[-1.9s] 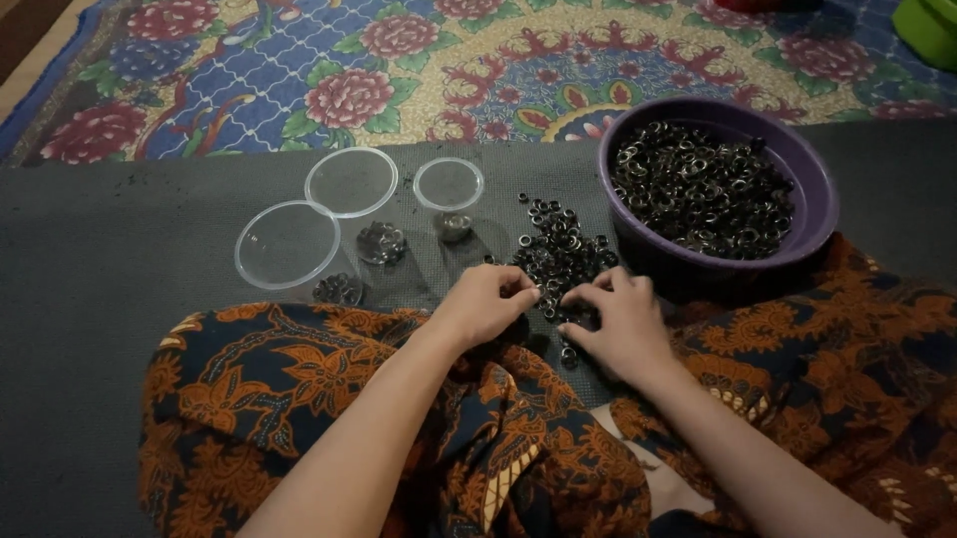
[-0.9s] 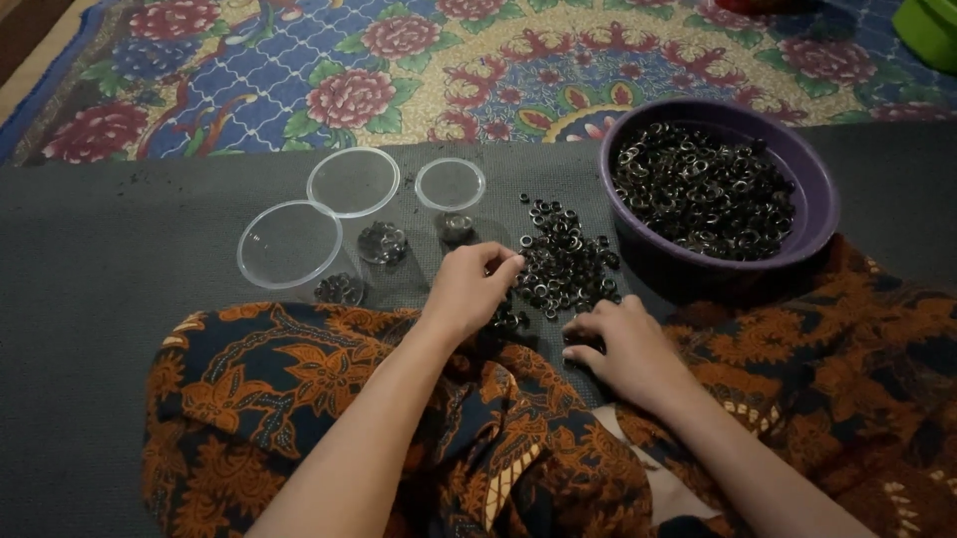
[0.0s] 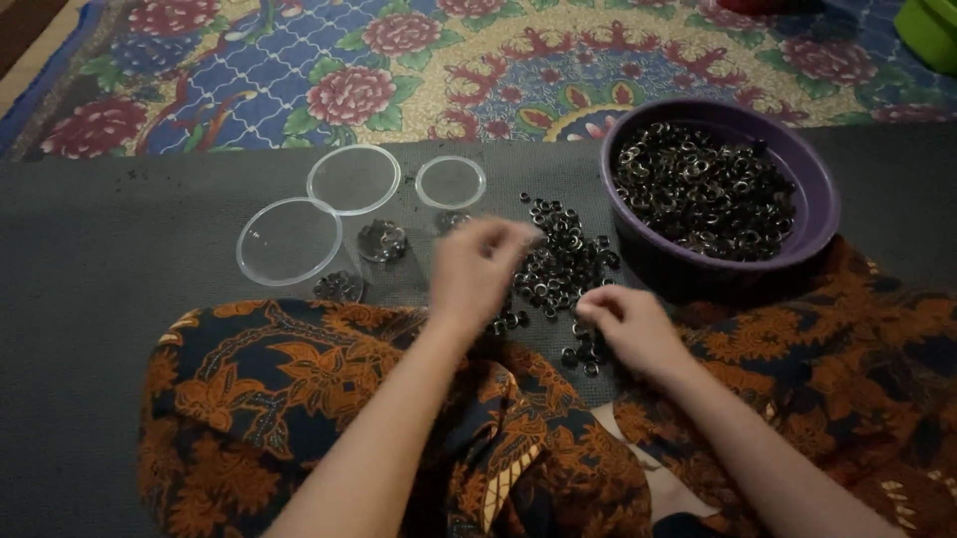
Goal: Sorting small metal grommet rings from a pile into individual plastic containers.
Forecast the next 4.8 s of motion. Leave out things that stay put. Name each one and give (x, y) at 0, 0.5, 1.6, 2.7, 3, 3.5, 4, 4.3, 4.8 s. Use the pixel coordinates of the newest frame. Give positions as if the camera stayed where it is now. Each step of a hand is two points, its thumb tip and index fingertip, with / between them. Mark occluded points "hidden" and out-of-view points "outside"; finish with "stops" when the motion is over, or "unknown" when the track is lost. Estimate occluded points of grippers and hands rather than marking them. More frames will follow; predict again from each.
small dark metal grommet ring: (580, 305) (593, 285) (580, 268) hidden hidden hidden hidden hidden hidden
small dark metal grommet ring: hidden hidden hidden hidden hidden hidden (551, 281) (569, 270) (567, 270)
left hand: (534, 234)/(531, 239) (584, 297)/(585, 284) (568, 272)/(572, 263) (296, 202)/(298, 223) (485, 222)/(480, 222) (498, 307)/(497, 292) (535, 283)/(531, 278) (566, 277)/(565, 261) (561, 280)/(561, 270)
right hand: (583, 312)/(580, 309) (595, 278)/(586, 284) (588, 283)/(586, 276) (575, 299)/(568, 293) (565, 315)/(555, 302) (534, 333)/(538, 320) (565, 284)/(558, 274) (576, 274)/(568, 262) (578, 275)/(570, 264)

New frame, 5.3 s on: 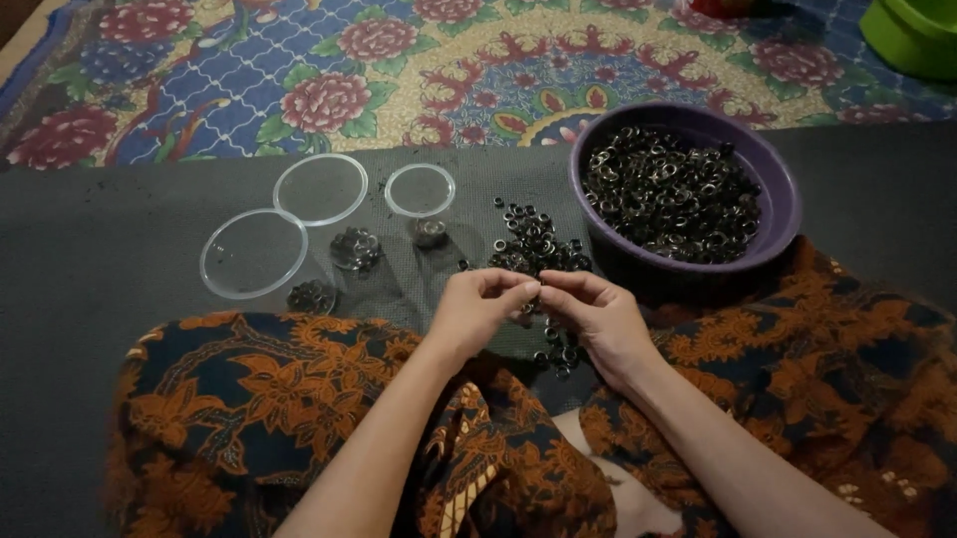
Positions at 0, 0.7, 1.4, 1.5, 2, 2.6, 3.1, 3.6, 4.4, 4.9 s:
small dark metal grommet ring: (538, 281) (540, 278) (302, 178) (250, 185) hidden hidden hidden hidden hidden hidden
small dark metal grommet ring: hidden hidden hidden hidden hidden hidden (538, 311) (542, 295) (538, 283) (542, 285)
left hand: (537, 292)/(535, 285) (537, 285)/(531, 285) (297, 184)/(288, 187) (249, 188)/(226, 199) (494, 318)/(477, 300) (469, 318)/(479, 326) (465, 325)/(473, 329) (537, 303)/(531, 296) (530, 291)/(532, 281) (537, 296)/(533, 286)
right hand: (539, 293)/(542, 277) (549, 283)/(544, 269) (530, 329)/(522, 312) (525, 335)/(516, 314) (534, 334)/(536, 313) (537, 330)/(541, 327) (542, 317)/(543, 316) (550, 297)/(537, 289) (545, 282)/(539, 280) (550, 282)/(537, 286)

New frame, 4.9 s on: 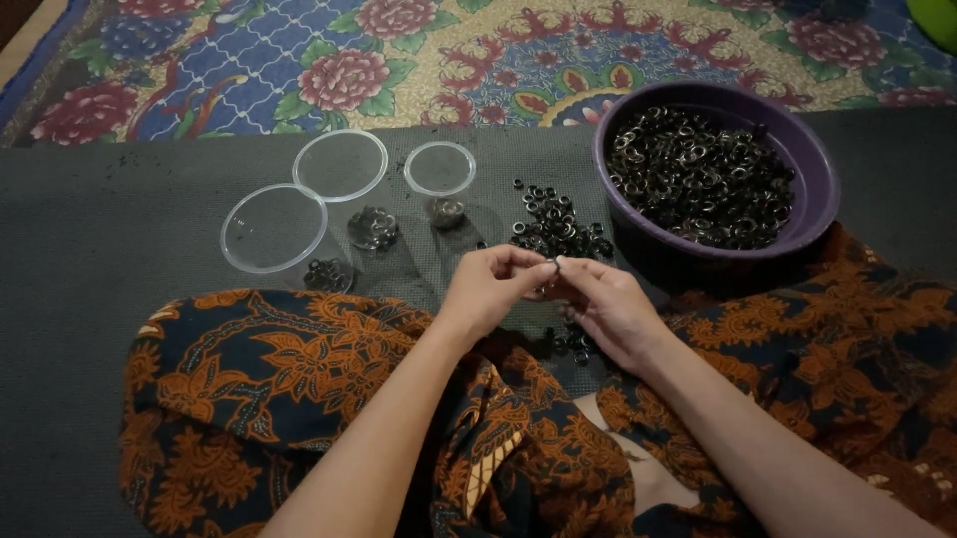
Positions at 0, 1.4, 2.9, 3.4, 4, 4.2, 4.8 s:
small dark metal grommet ring: (555, 265) (555, 266) (504, 252) (484, 261) (497, 264) (478, 217) hidden
small dark metal grommet ring: hidden hidden (524, 291) (453, 212) hidden hidden hidden
left hand: (550, 275)/(545, 265) (542, 272)/(555, 259) (495, 259)/(502, 250) (482, 275)/(488, 273) (493, 274)/(492, 269) (479, 225)/(476, 219) (452, 226)/(435, 222)
right hand: (563, 262)/(549, 265) (567, 263)/(567, 248) (548, 307)/(535, 303) (450, 220)/(453, 212) (498, 224)/(478, 215) (575, 288)/(561, 280) (560, 293)/(544, 282)

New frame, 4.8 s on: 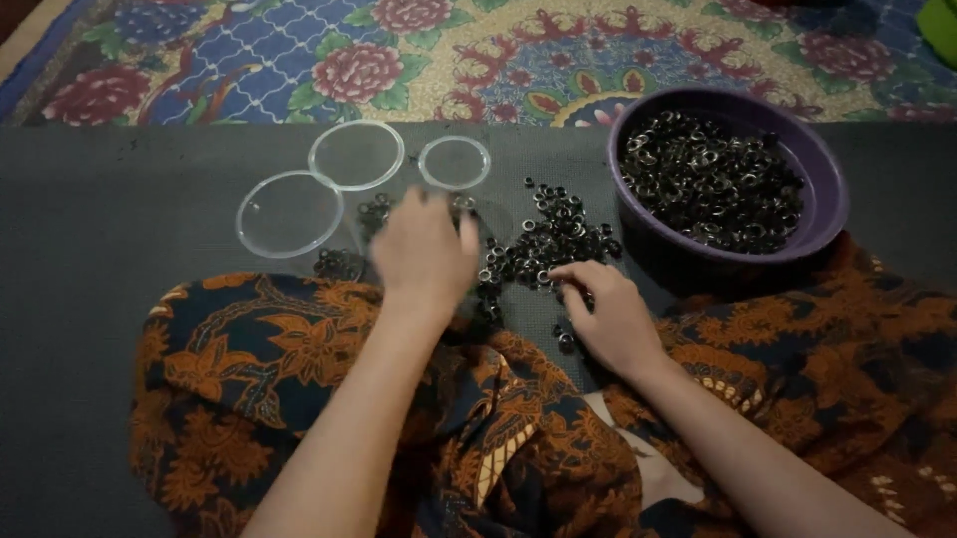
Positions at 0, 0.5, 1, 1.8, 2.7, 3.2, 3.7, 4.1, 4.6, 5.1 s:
small dark metal grommet ring: hidden hidden hidden (530, 243) (339, 187) (349, 179) (272, 262) (271, 264) (162, 151) hidden
left hand: (464, 221)/(446, 217) (460, 264)/(412, 233) (414, 176)/(363, 113) (524, 254)/(528, 249) (353, 171)/(345, 166) (358, 175)/(360, 160) (92, 139)/(115, 129) (261, 275)/(252, 240) (168, 158)/(172, 166) (315, 203)/(307, 175)
right hand: (568, 291)/(553, 280) (567, 293)/(549, 283) (572, 293)/(557, 283) (540, 293)/(546, 280) (564, 275)/(560, 262) (552, 289)/(555, 263) (548, 287)/(555, 274) (553, 289)/(559, 283) (563, 273)/(570, 275) (572, 268)/(573, 263)

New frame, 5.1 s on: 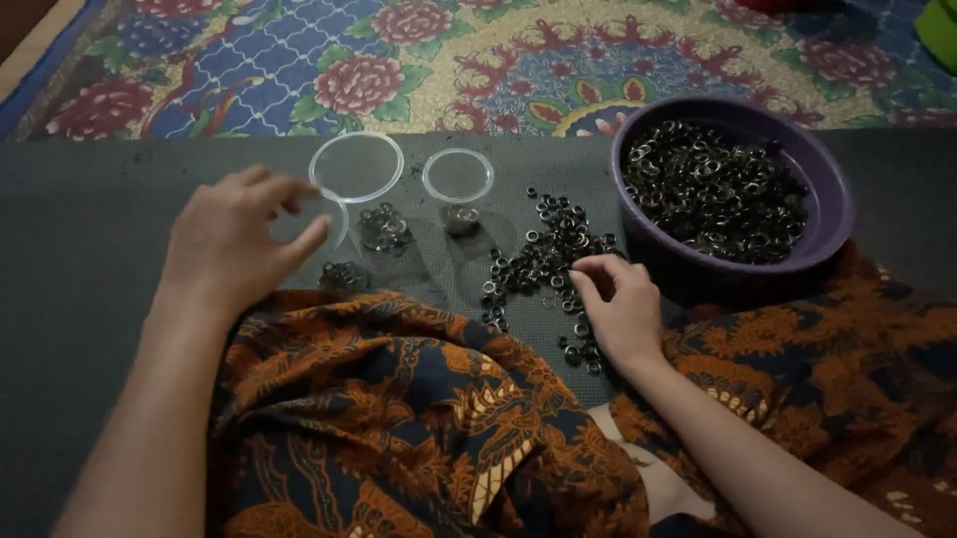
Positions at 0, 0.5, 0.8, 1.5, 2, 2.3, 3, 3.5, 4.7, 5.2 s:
small dark metal grommet ring: (571, 271) (568, 283) (554, 280) (377, 125) hidden hidden hidden hidden hidden hidden
small dark metal grommet ring: hidden hidden hidden hidden (545, 280) (492, 188) hidden hidden hidden hidden
small dark metal grommet ring: hidden hidden hidden hidden hidden hidden (625, 333) (627, 323) (593, 283) hidden
left hand: (320, 217)/(311, 189) (551, 311)/(564, 282) (550, 295)/(549, 250) (375, 134)/(374, 118) (540, 284)/(540, 293) (491, 195)/(495, 203) (569, 320)/(572, 307) (549, 317)/(554, 311) (581, 292)/(582, 286) (453, 162)/(445, 134)
right hand: (578, 279)/(579, 274) (553, 289)/(546, 277) (565, 267)/(545, 270) (559, 310)/(556, 299) (550, 294)/(551, 278) (571, 282)/(581, 260) (631, 340)/(636, 319) (636, 329)/(632, 323) (594, 294)/(605, 269) (649, 288)/(677, 276)

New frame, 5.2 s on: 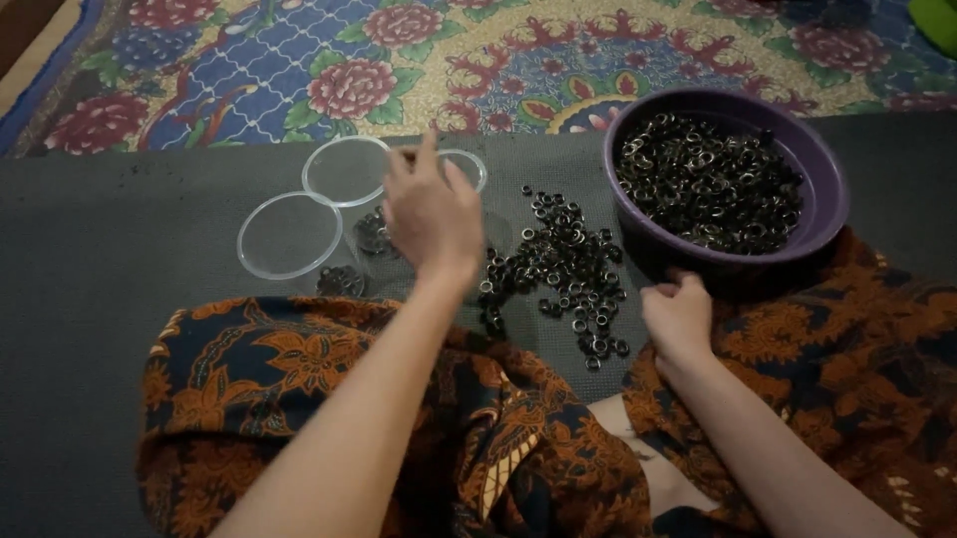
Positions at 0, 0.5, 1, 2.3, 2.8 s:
small dark metal grommet ring: hidden hidden (602, 306) (591, 274) (581, 272)
left hand: (442, 164)/(434, 137) (554, 330)/(566, 308) (566, 326)/(574, 297) (583, 282)/(578, 282) (572, 276)/(570, 276)
right hand: (644, 286)/(673, 273) (613, 308)/(611, 291) (605, 314)/(606, 304) (603, 274)/(606, 266) (593, 279)/(593, 269)

